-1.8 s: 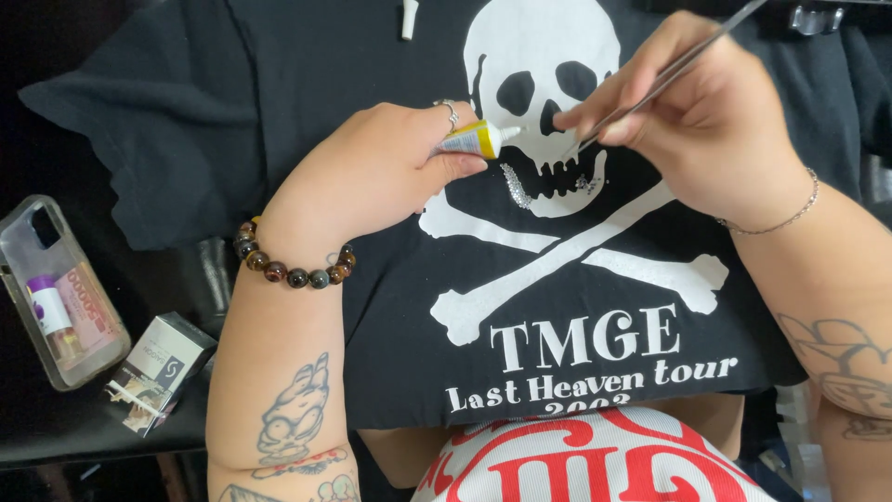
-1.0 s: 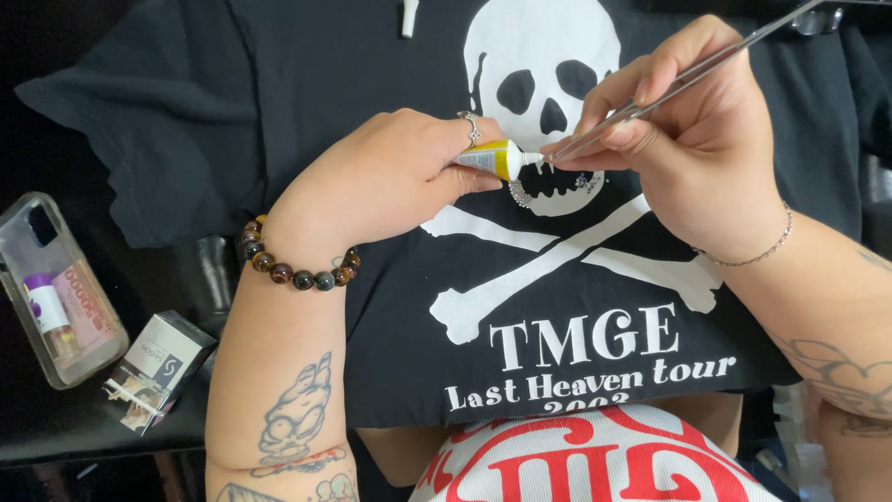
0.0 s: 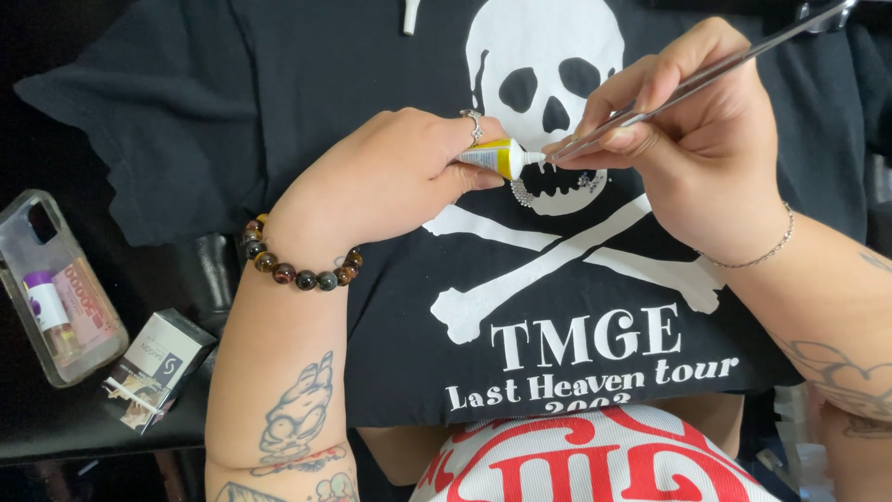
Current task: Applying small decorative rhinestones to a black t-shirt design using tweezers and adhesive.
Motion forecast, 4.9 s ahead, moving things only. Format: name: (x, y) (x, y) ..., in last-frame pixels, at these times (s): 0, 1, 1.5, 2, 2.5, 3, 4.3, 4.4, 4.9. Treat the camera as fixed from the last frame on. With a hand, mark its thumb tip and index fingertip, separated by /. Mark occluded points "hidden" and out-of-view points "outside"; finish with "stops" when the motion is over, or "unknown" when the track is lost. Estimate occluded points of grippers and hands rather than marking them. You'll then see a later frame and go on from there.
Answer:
yellow and white glue tube: (498, 158) (496, 158) (496, 158) (496, 158) (497, 158) (489, 151) (486, 130) stops
metal tweezers: (695, 81) (696, 82) (696, 82) (696, 83) (697, 82) (688, 79) (589, 170) stops
left hand: (488, 169)/(498, 168) (487, 168)/(497, 169) (488, 170)/(488, 172) (489, 170)/(486, 172) (482, 165)/(496, 171) (481, 169)/(476, 179) (485, 149)/(469, 155) (486, 154)/(474, 150) (486, 154)/(478, 143)
right hand: (602, 122)/(658, 94) (603, 122)/(656, 94) (600, 122)/(657, 97) (600, 121)/(656, 97) (601, 122)/(656, 97) (600, 124)/(643, 98) (585, 179)/(557, 192) (585, 182)/(557, 191) (593, 176)/(557, 192)

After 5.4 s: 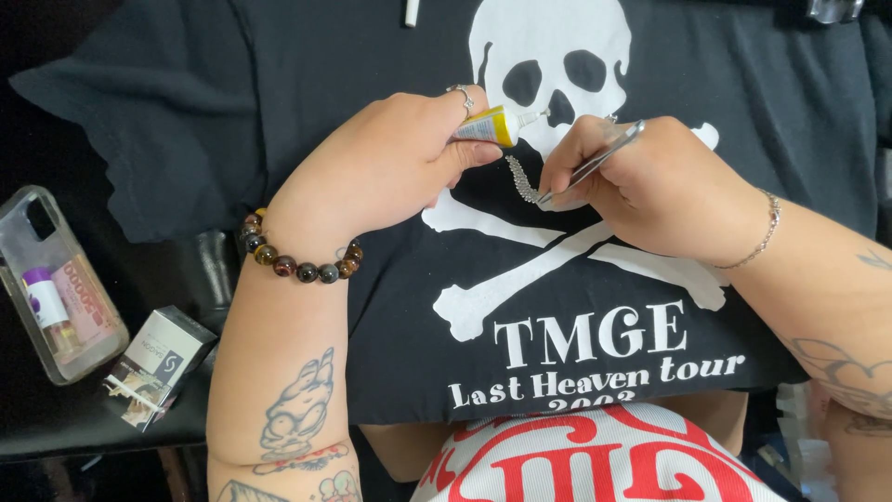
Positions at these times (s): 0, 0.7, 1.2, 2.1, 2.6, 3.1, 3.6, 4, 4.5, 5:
yellow and white glue tube: (491, 127) (491, 128) (508, 118) (532, 122) (527, 120) stops
metal tweezers: (594, 163) (626, 133) (686, 27) (663, 48) (619, 127) (637, 77) (634, 83) stops
left hand: (488, 147)/(474, 146) (491, 149)/(479, 143) (527, 219)/(488, 127) (528, 229)/(503, 100) (527, 229)/(499, 102) (529, 228)/(498, 94) (528, 229)/(497, 105) stops
right hand: (591, 172)/(561, 192) (578, 155)/(586, 155) (667, 34)/(669, 14) (636, 65)/(657, 44) (582, 171)/(578, 186) (619, 114)/(627, 88) (614, 131)/(617, 117) (625, 129)/(618, 121) (620, 137)/(618, 128) (615, 132)/(616, 120)

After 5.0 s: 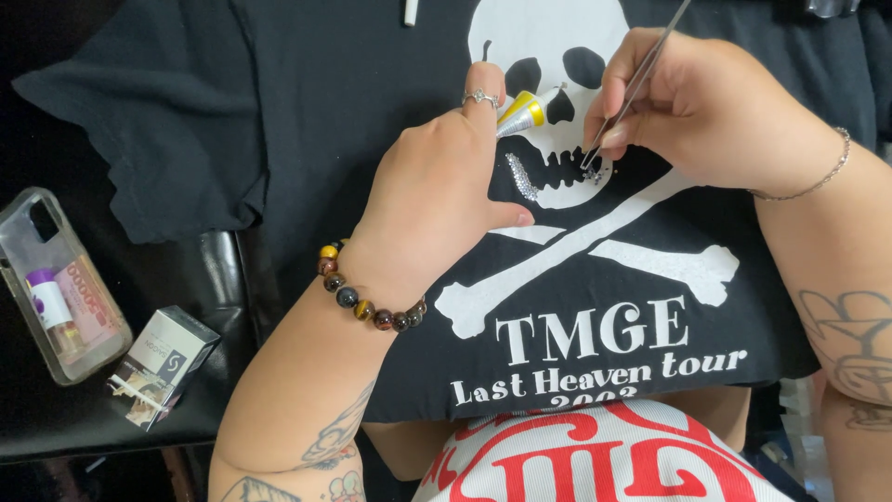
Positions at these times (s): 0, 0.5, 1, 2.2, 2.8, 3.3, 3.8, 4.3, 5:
yellow and white glue tube: (521, 114) (525, 116) (561, 121) (552, 113) stops
metal tweezers: (637, 81) (679, 30) (719, 15) (728, 33) stops
left hand: (529, 225)/(496, 100) (528, 225)/(495, 85) (535, 148)/(552, 96) (524, 132)/(540, 92) (535, 135)/(542, 91) stops
right hand: (615, 128)/(616, 115) (656, 45)/(682, 30) (685, 35)/(722, 0) (679, 54)/(739, 13) (677, 56)/(738, 16) (674, 57)/(737, 20) (676, 54)/(740, 20) (671, 57)/(737, 20) (671, 58)/(733, 22)

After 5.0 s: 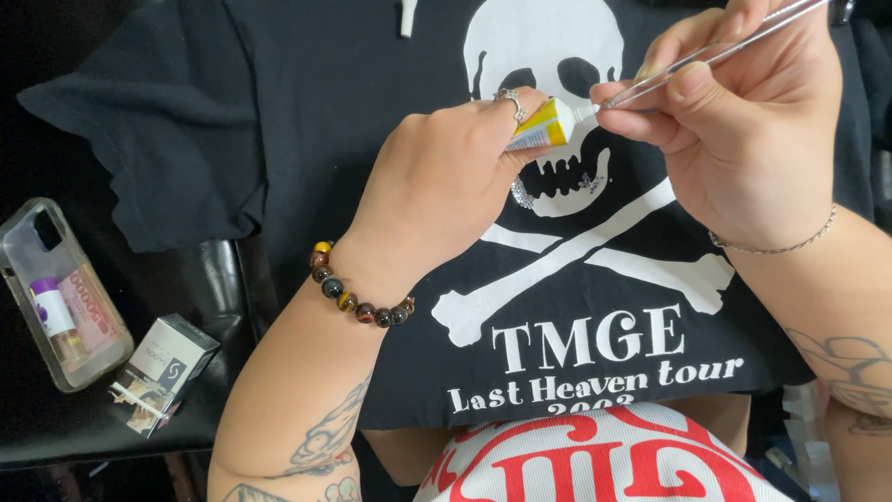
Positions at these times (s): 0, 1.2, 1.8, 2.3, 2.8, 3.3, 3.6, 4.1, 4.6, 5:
yellow and white glue tube: (544, 125) (512, 99) (484, 73) (493, 78) stops
metal tweezers: (715, 53) (703, 49) (606, 141) (593, 167) (604, 154) (597, 160) (598, 158) (663, 68) (649, 77) (668, 88)
left hand: (529, 144)/(533, 98) (515, 118)/(507, 71) (489, 92)/(474, 61) (492, 99)/(480, 63) (493, 100)/(482, 63) (494, 103)/(481, 62) (494, 102)/(481, 61) (496, 105)/(482, 56) (494, 103)/(483, 58) (493, 106)/(485, 66)
right hand: (663, 71)/(723, 36) (663, 62)/(720, 37) (587, 164)/(576, 182) (593, 181)/(563, 187) (589, 173)/(576, 184) (583, 179)/(570, 192) (588, 176)/(574, 192) (616, 101)/(647, 75) (630, 113)/(635, 95) (643, 142)/(645, 131)

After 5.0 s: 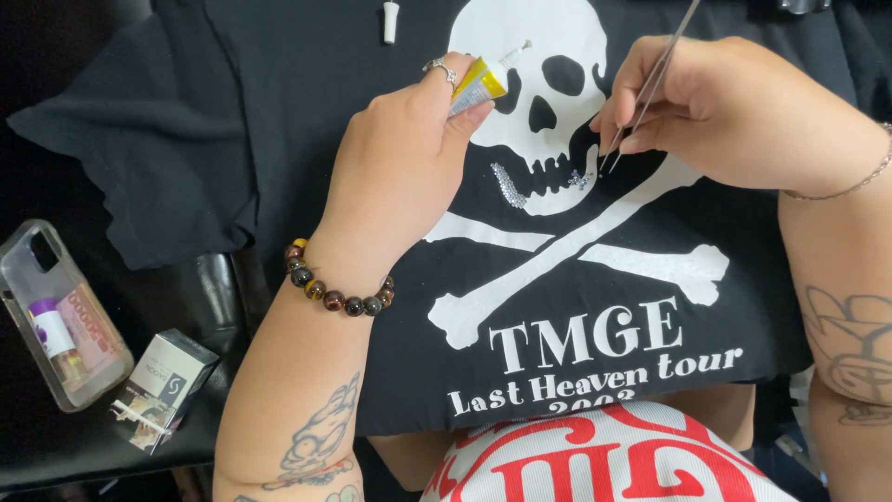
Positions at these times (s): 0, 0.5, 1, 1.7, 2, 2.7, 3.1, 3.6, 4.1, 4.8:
yellow and white glue tube: (481, 84) (480, 85) (482, 87) (500, 136) (502, 138) stops
metal tweezers: (651, 82) (646, 91) (652, 82) (669, 41) (667, 47) (659, 59) (668, 60) (679, 62) stops
left hand: (477, 108)/(468, 69) (481, 111)/(468, 67) (481, 111)/(468, 65) (486, 149)/(489, 136) (487, 150)/(486, 143) (493, 148)/(503, 121) (494, 149)/(501, 121) (495, 148)/(500, 126) (497, 150)/(501, 123) (496, 150)/(498, 132)
right hand: (630, 137)/(631, 126) (625, 149)/(624, 136) (622, 129)/(641, 113) (643, 46)/(660, 38) (642, 57)/(677, 30) (625, 75)/(670, 39) (622, 82)/(681, 45) (617, 85)/(681, 52) stops

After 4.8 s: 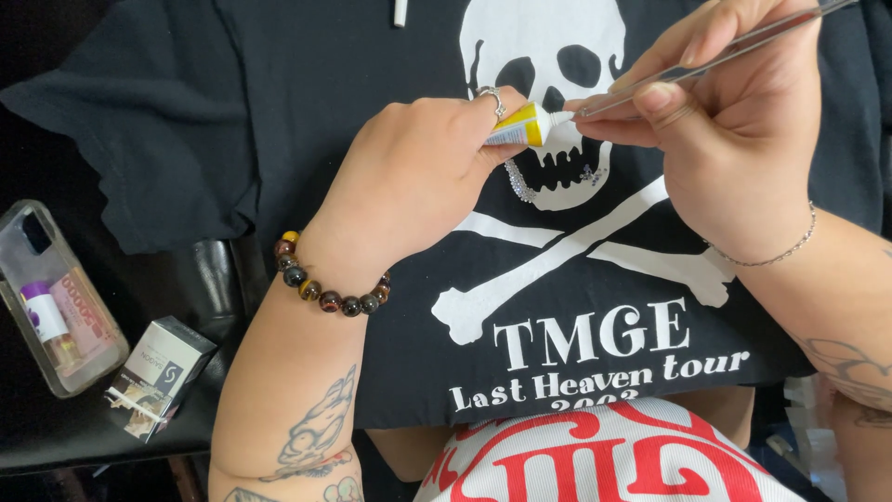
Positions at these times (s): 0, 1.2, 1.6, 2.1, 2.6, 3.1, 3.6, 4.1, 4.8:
yellow and white glue tube: (520, 127) (519, 129) (520, 129) (483, 100) stops
metal tweezers: (711, 60) (710, 64) (706, 64) (626, 112) (597, 146) (595, 151) (607, 136) (600, 141) (601, 145)
left hand: (507, 143)/(510, 124) (507, 142)/(507, 127) (508, 143)/(508, 124) (479, 118)/(468, 76) (476, 121)/(469, 88) stops
right hand: (638, 81)/(707, 49) (638, 82)/(705, 54) (638, 83)/(701, 54) (580, 151)/(587, 159) (580, 164)/(566, 181) (580, 168)/(564, 188) (578, 165)/(571, 171) (579, 167)/(566, 186) (582, 177)/(575, 198)

